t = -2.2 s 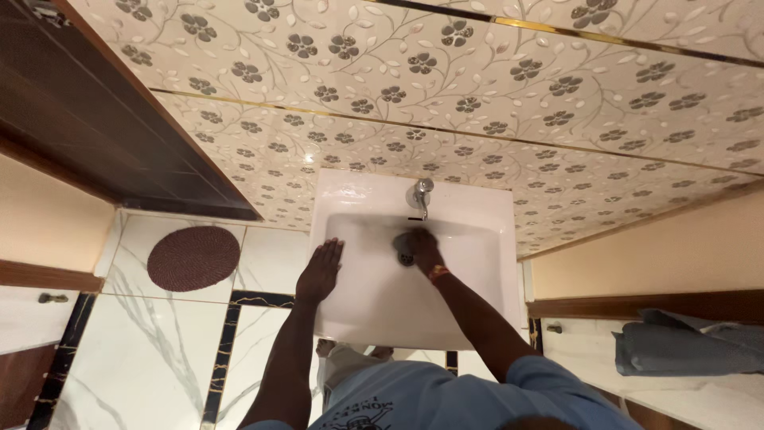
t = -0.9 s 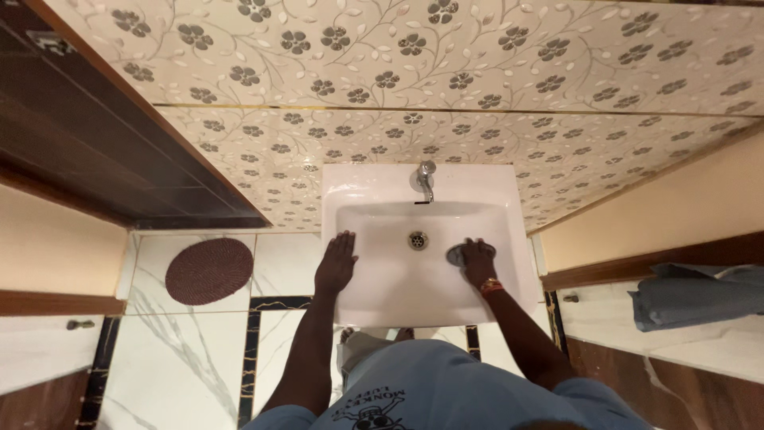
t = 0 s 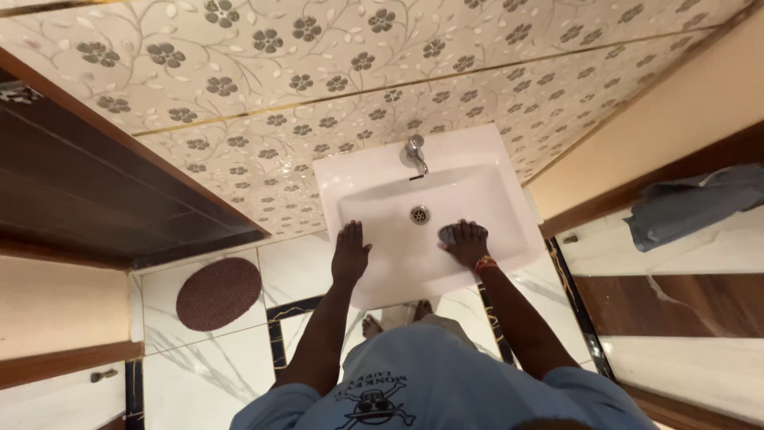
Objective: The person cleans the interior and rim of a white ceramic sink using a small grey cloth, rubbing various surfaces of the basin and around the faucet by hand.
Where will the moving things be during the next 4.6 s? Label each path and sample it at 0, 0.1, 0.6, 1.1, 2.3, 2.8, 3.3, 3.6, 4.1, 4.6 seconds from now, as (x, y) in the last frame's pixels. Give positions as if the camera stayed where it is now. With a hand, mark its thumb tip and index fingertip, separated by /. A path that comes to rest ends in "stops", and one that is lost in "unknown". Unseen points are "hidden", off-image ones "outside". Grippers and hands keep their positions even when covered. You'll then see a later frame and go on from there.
small grey oval scrubbing cloth: (458, 234) (452, 235) (404, 259) (398, 264) (382, 256) (413, 253) (431, 260) (412, 271) (472, 284) (457, 280)
left hand: (370, 245)/(357, 223) (371, 246)/(357, 223) (369, 248)/(355, 226) (368, 247)/(354, 226) (371, 256)/(370, 232) (436, 268)/(430, 246) (458, 274)/(450, 248) (444, 282)/(426, 257) (495, 289)/(490, 280) (488, 286)/(475, 262)
right hand: (435, 242)/(452, 217) (427, 245)/(446, 220) (398, 275)/(391, 253) (389, 276)/(385, 261) (389, 253)/(393, 233) (437, 241)/(436, 222) (517, 253)/(508, 243) (518, 278)/(505, 247) (508, 256)/(494, 230) (519, 246)/(501, 222)

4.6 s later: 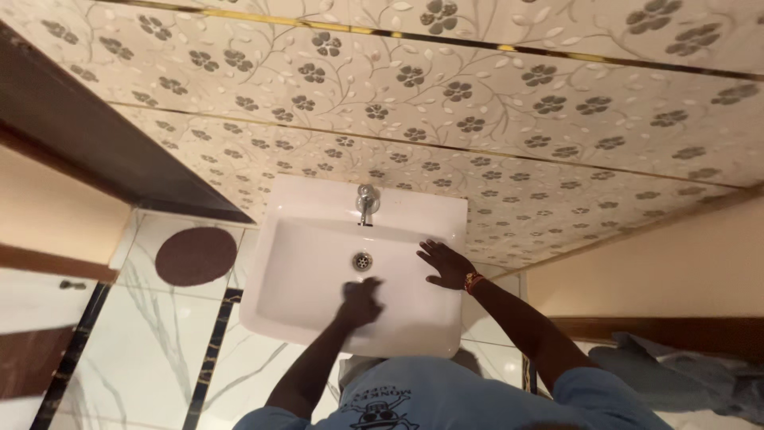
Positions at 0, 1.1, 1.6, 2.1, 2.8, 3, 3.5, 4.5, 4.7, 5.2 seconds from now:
small grey oval scrubbing cloth: (357, 290) (414, 301) (389, 295) (390, 297) (374, 290) (380, 288) (413, 324) (382, 306) (410, 302) (394, 302)
left hand: (383, 305)/(380, 279) (433, 303)/(411, 286) (405, 298)/(383, 280) (400, 311)/(408, 284) (405, 288)/(381, 271) (409, 288)/(389, 269) (422, 331)/(424, 326) (388, 299)/(373, 287) (419, 302)/(414, 293) (407, 314)/(408, 304)
right hand: (426, 279)/(419, 250) (441, 279)/(421, 260) stops

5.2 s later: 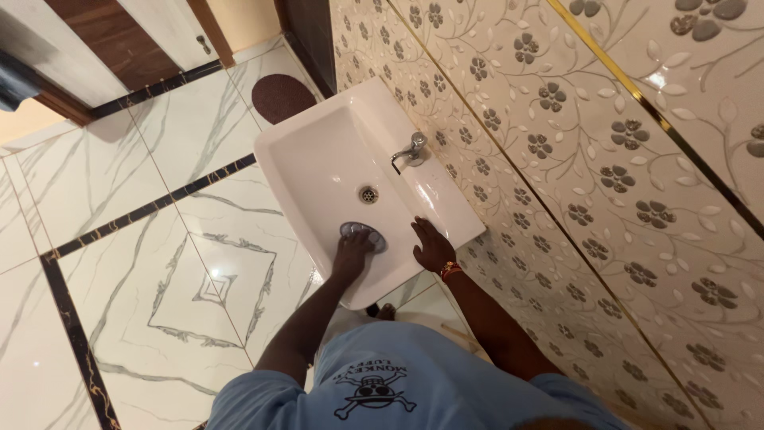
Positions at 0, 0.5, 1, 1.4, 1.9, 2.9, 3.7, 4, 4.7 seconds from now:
small grey oval scrubbing cloth: (363, 236) (379, 242) (367, 208) (391, 184) (330, 196) (321, 174) (313, 124) (336, 113) (330, 114)
left hand: (364, 253)/(372, 247) (380, 254)/(385, 228) (319, 190)/(322, 170) (318, 182)/(313, 161) (316, 179)/(311, 161) (311, 181)/(307, 150) (312, 171)/(309, 137) (317, 173)/(310, 139) (297, 127)/(293, 95)
right hand: (417, 247)/(414, 222) (394, 254)/(396, 222) (352, 221)/(366, 204) (381, 201)/(386, 174) (326, 206)/(328, 192) (313, 183)/(311, 160) (316, 130)/(312, 117) (332, 129)/(339, 102) (330, 130)/(331, 103)

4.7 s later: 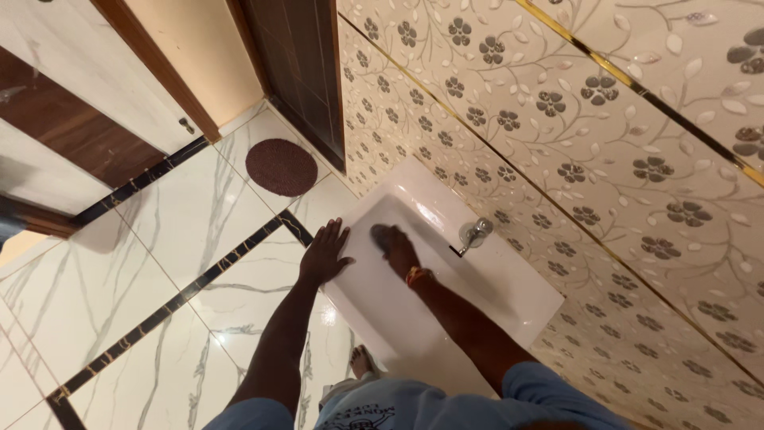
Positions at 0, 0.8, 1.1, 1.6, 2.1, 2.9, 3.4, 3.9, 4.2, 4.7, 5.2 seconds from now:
small grey oval scrubbing cloth: (383, 238) (358, 272) (367, 249) (364, 248) (350, 265) (403, 241) (460, 299) (481, 310) (447, 276) (400, 224) (442, 271)
right hand: (383, 254)/(384, 227) (360, 285)/(358, 259) (371, 265)/(373, 239) (356, 261)/(368, 234) (345, 284)/(343, 249) (403, 255)/(410, 229) (459, 310)/(470, 284) (487, 319)/(479, 298) (446, 282)/(437, 268) (402, 231)/(394, 222) (440, 277)/(435, 266)

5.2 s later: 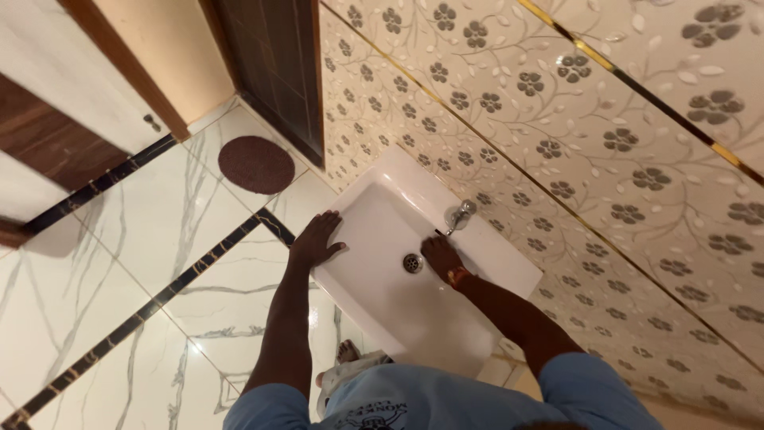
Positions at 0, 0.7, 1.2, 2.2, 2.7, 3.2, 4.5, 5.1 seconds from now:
small grey oval scrubbing cloth: (431, 247) (459, 267) (403, 222) (469, 274) (427, 241) (427, 176) (398, 169) (417, 213)
right hand: (430, 253)/(424, 243) (452, 273)/(446, 260) (401, 227)/(396, 212) (462, 282)/(450, 268) (428, 250)/(419, 238) (415, 186)/(436, 172) (400, 182)/(394, 165) (418, 228)/(419, 207)

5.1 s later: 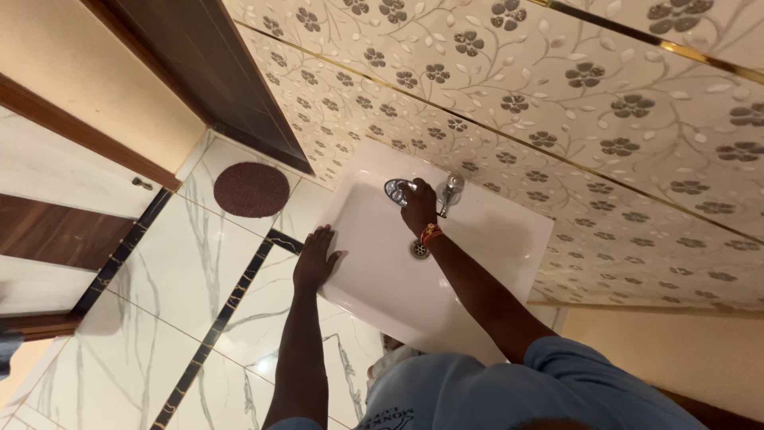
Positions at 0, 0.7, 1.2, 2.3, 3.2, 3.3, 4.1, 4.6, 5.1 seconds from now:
small grey oval scrubbing cloth: (401, 191) (472, 208) (477, 184) (527, 234) (479, 304) (479, 320) (480, 299) (494, 327) (510, 339)
left hand: (340, 251)/(331, 230) (341, 253)/(331, 231) (338, 254)/(328, 233) (355, 264)/(338, 236) (448, 317)/(429, 289) (451, 319)/(430, 291) (467, 323)/(433, 314) stops
right hand: (408, 205)/(401, 185) (472, 223)/(475, 206) (470, 200)/(466, 180) (531, 250)/(528, 227) (482, 317)/(480, 310) (479, 325)/(478, 314) (491, 311)/(478, 294) (513, 330)/(482, 322) (539, 346)/(497, 330)

